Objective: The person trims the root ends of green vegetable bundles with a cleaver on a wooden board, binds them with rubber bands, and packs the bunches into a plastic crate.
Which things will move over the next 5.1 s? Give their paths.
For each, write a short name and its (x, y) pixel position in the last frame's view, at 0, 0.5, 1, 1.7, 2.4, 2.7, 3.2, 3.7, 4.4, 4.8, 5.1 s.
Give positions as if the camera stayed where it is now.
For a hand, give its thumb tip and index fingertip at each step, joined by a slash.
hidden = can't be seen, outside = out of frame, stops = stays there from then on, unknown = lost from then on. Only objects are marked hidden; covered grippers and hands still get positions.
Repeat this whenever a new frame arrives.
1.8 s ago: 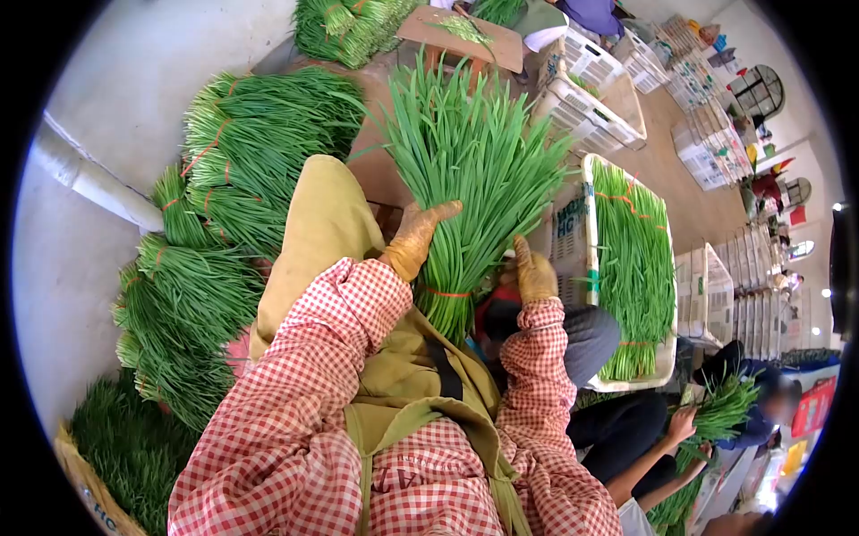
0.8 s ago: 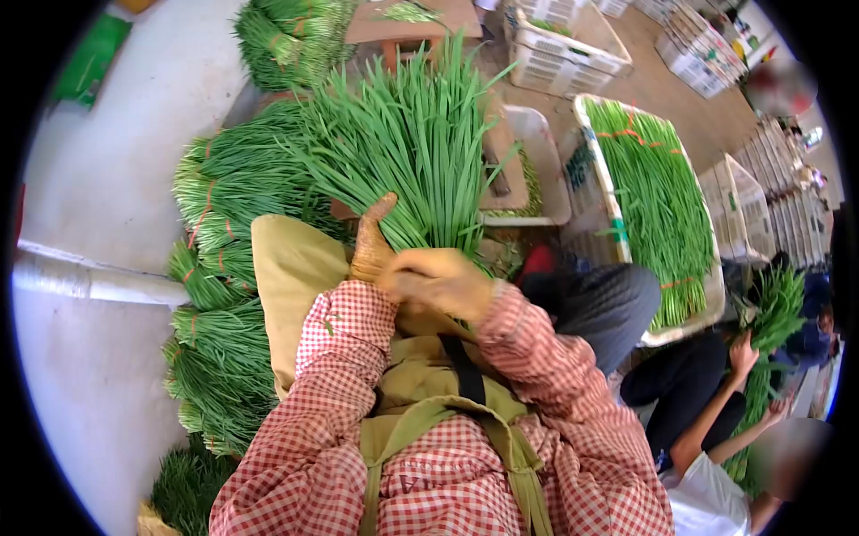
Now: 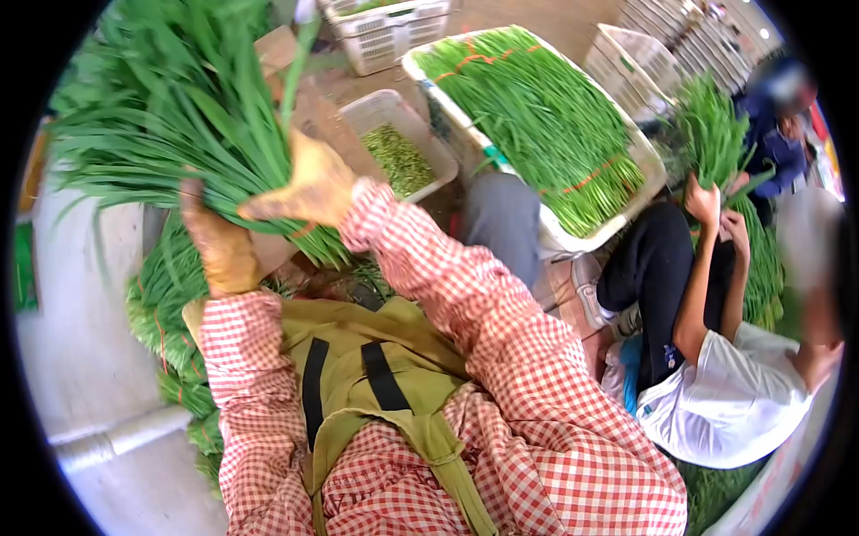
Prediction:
banded bundle of green chives: (221, 134) (504, 73) (519, 129) (513, 124) (526, 140) (501, 115) (488, 126) stops
banded bundle of green chives: (219, 434) (219, 434) (219, 434) (219, 434) (219, 434) (219, 434) (219, 434) (237, 415) (233, 429) (160, 386) (173, 282)
dark metal cleaver: (327, 157) (327, 157) (327, 157) (327, 157) (327, 157) (327, 157) (327, 157) (327, 157) (329, 145) (278, 123) (331, 112)
left hand: (189, 171)/(200, 145) (480, 40)/(479, 46) (489, 105)/(503, 105) (453, 55)/(450, 64) (503, 102)/(501, 93) (491, 83)/(491, 80) (197, 253)/(178, 233) (225, 422)/(226, 429) (215, 424)/(212, 431) (175, 359)/(144, 347) (221, 261)/(200, 223)
right hand: (246, 227)/(266, 116) (521, 82)/(514, 42) (537, 161)/(549, 146) (527, 177)/(545, 162) (550, 203)/(559, 149) (540, 186)/(545, 131) (519, 176)/(526, 140) (460, 140)/(475, 129) (369, 171)/(379, 157) (330, 178)/(328, 171) (341, 149)/(345, 151)

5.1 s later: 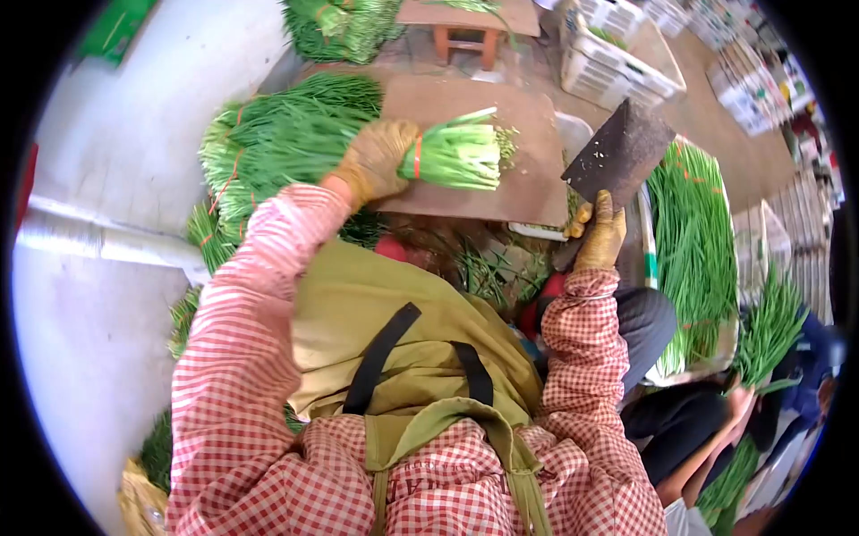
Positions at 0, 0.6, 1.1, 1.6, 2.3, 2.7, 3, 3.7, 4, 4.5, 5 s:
banded bundle of green chives: (342, 150) (431, 149) (405, 139) (399, 145) (401, 142) (399, 151) (379, 162) (354, 169) (371, 174) (363, 162) (515, 166)
dark metal cleaver: (616, 158) (599, 178) (530, 172) (522, 180) (519, 169) (517, 141) (523, 146) stops
left hand: (403, 172)/(410, 118) (494, 206)/(505, 130) (484, 194)/(479, 160) (492, 185)/(485, 154) (489, 186)/(487, 160) (501, 192)/(494, 146) (509, 241)/(494, 188) (461, 202)/(454, 194) (469, 207)/(464, 202) (393, 179)/(401, 177) (506, 236)/(491, 203)
right hand: (602, 194)/(598, 195) (583, 234)/(588, 223) (543, 231)/(550, 214) (530, 228)/(536, 235) (526, 204)/(529, 218) (528, 161)/(531, 174) (536, 134)/(544, 134) (370, 143)/(375, 134) (348, 139)/(348, 146) (412, 192)/(441, 173) (541, 215)/(546, 173)

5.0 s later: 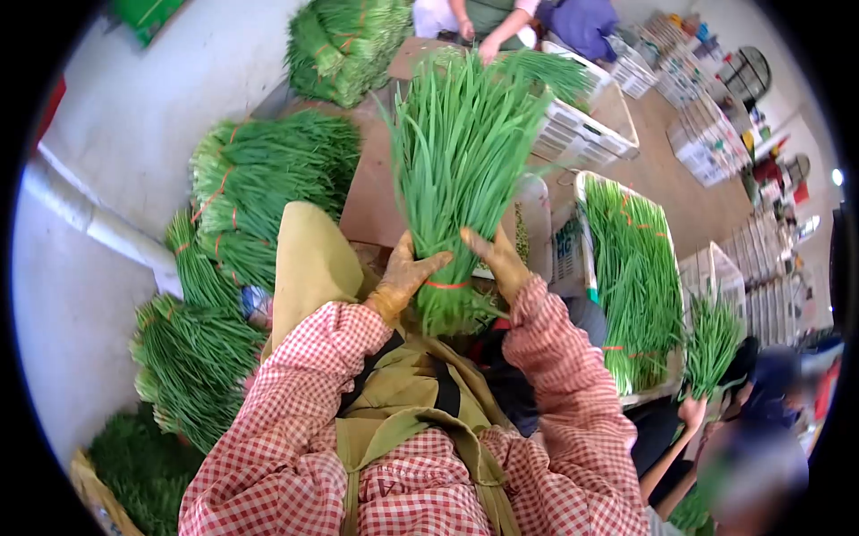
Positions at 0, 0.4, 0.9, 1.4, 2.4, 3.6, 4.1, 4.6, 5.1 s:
banded bundle of green chives: (454, 194) (520, 221) (505, 220) (512, 212) (472, 195) (397, 195) (401, 182) (431, 209) (411, 196)
left hand: (447, 255)/(436, 229) (521, 271)/(498, 222) (469, 202)/(468, 197) (504, 215)/(492, 192) (481, 275)/(476, 243) (422, 224)/(431, 222) (426, 225)/(428, 211) (430, 227)/(450, 239) (418, 217)/(428, 216)
right hand: (471, 231)/(482, 203) (519, 231)/(531, 215) (537, 244)/(536, 228) (534, 247)/(527, 225) (535, 203)/(532, 208) (601, 210)/(590, 170) (628, 242)/(600, 232) (619, 156)/(599, 150) (490, 286)/(488, 292)

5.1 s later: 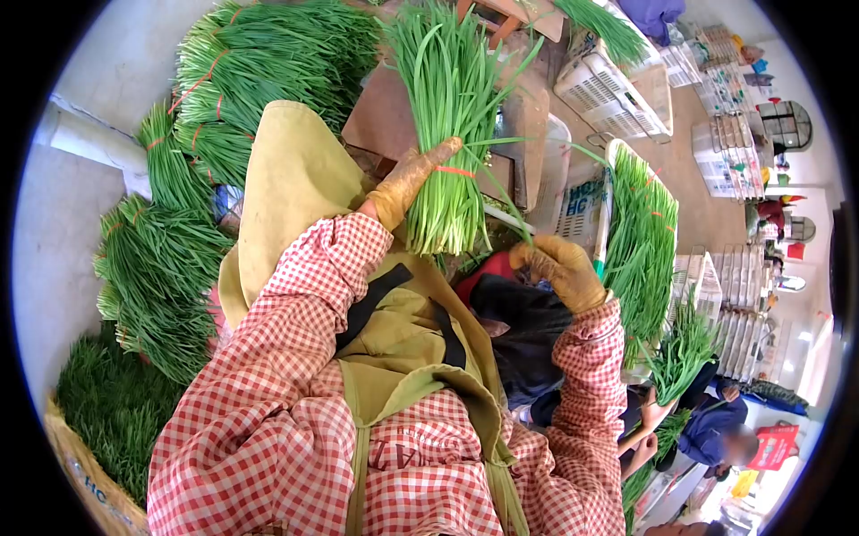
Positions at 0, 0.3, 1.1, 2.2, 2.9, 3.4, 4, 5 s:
banded bundle of green chives: (452, 114) (467, 138) (483, 146) (494, 152) (497, 167) (494, 163) (494, 172) (481, 165)
left hand: (455, 141)/(461, 141) (477, 171)/(485, 170) (481, 189)/(489, 186) (497, 201)/(499, 168) (499, 208)/(501, 179) (491, 205)/(486, 165) (501, 212)/(502, 178) (460, 188)/(471, 185)
right hand: (524, 247)/(516, 250) (553, 168)/(529, 150) (606, 168)/(614, 162) (519, 176)/(532, 154) (800, 418)/(795, 375) (744, 481)/(747, 423) (513, 143)/(526, 154) (503, 176)/(515, 163)

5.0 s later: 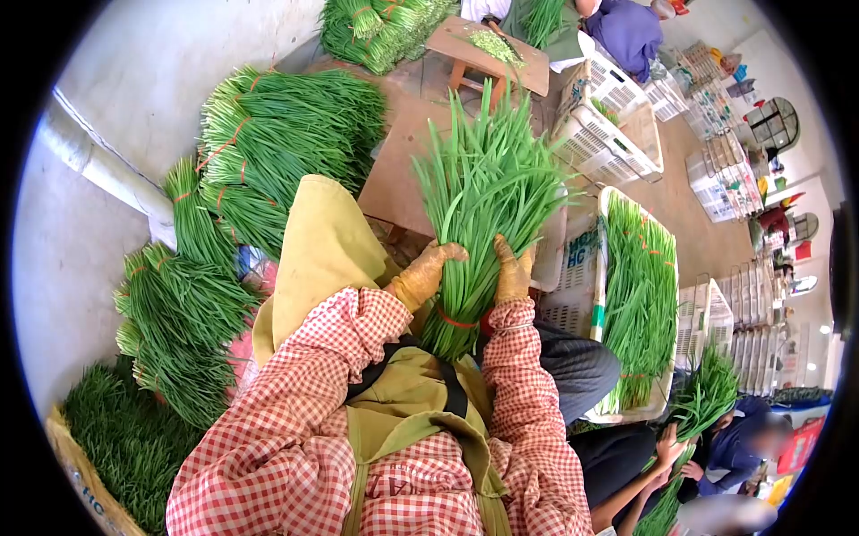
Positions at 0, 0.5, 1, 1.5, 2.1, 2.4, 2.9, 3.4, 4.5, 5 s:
banded bundle of green chives: (479, 228) (470, 228) (460, 229) (467, 227) (469, 223) (469, 227) (471, 217) (481, 226) (481, 236) (490, 230)
left hand: (462, 250)/(472, 246) (468, 237)/(462, 227) (438, 228)/(448, 226) (448, 230)/(457, 228) (460, 228)/(458, 224) (457, 224)/(460, 223) (464, 226)/(469, 230) (478, 237)/(479, 238) (465, 230)/(470, 232) (482, 243)/(479, 244)
right hand: (498, 236)/(510, 223) (485, 236)/(496, 222) (542, 270)/(533, 264) (486, 274)/(490, 258) (456, 282)/(464, 252) (488, 275)/(486, 256) (486, 244)/(480, 229) (497, 180)/(502, 183) (584, 215)/(556, 206) (498, 267)/(531, 242)

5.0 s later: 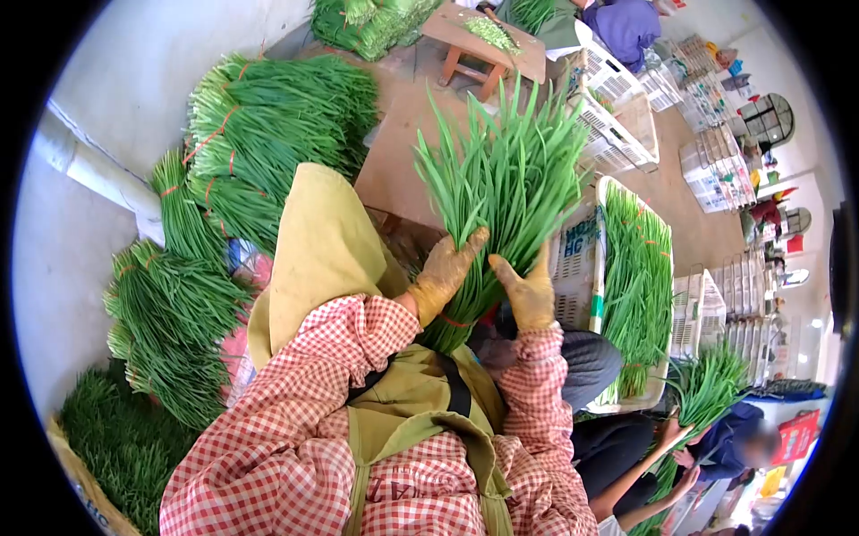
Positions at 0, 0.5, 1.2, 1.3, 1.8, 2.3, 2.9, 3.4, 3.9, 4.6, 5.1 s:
banded bundle of green chives: (494, 221) (497, 223) (492, 226) (496, 227) (498, 233) (493, 219) (524, 219) (535, 234) (529, 236) (529, 238) (509, 237)
left hand: (487, 234)/(482, 234) (481, 236)/(475, 244) (490, 246)/(483, 242) (490, 247)/(483, 245) (492, 256)/(483, 245) (465, 214)/(460, 209) (495, 195)/(486, 188) (521, 202)/(513, 194) (501, 202)/(467, 166) (529, 255)/(532, 233) (511, 150)/(493, 146)
right hand: (502, 259)/(535, 233) (581, 244)/(587, 241) (527, 154)/(508, 166) (555, 141)/(531, 152) (529, 114)/(507, 116) (507, 242)/(523, 216) (560, 241)/(570, 228) (569, 250)/(571, 238) (551, 244)/(558, 233) (538, 246)/(549, 232) (533, 249)/(541, 236)

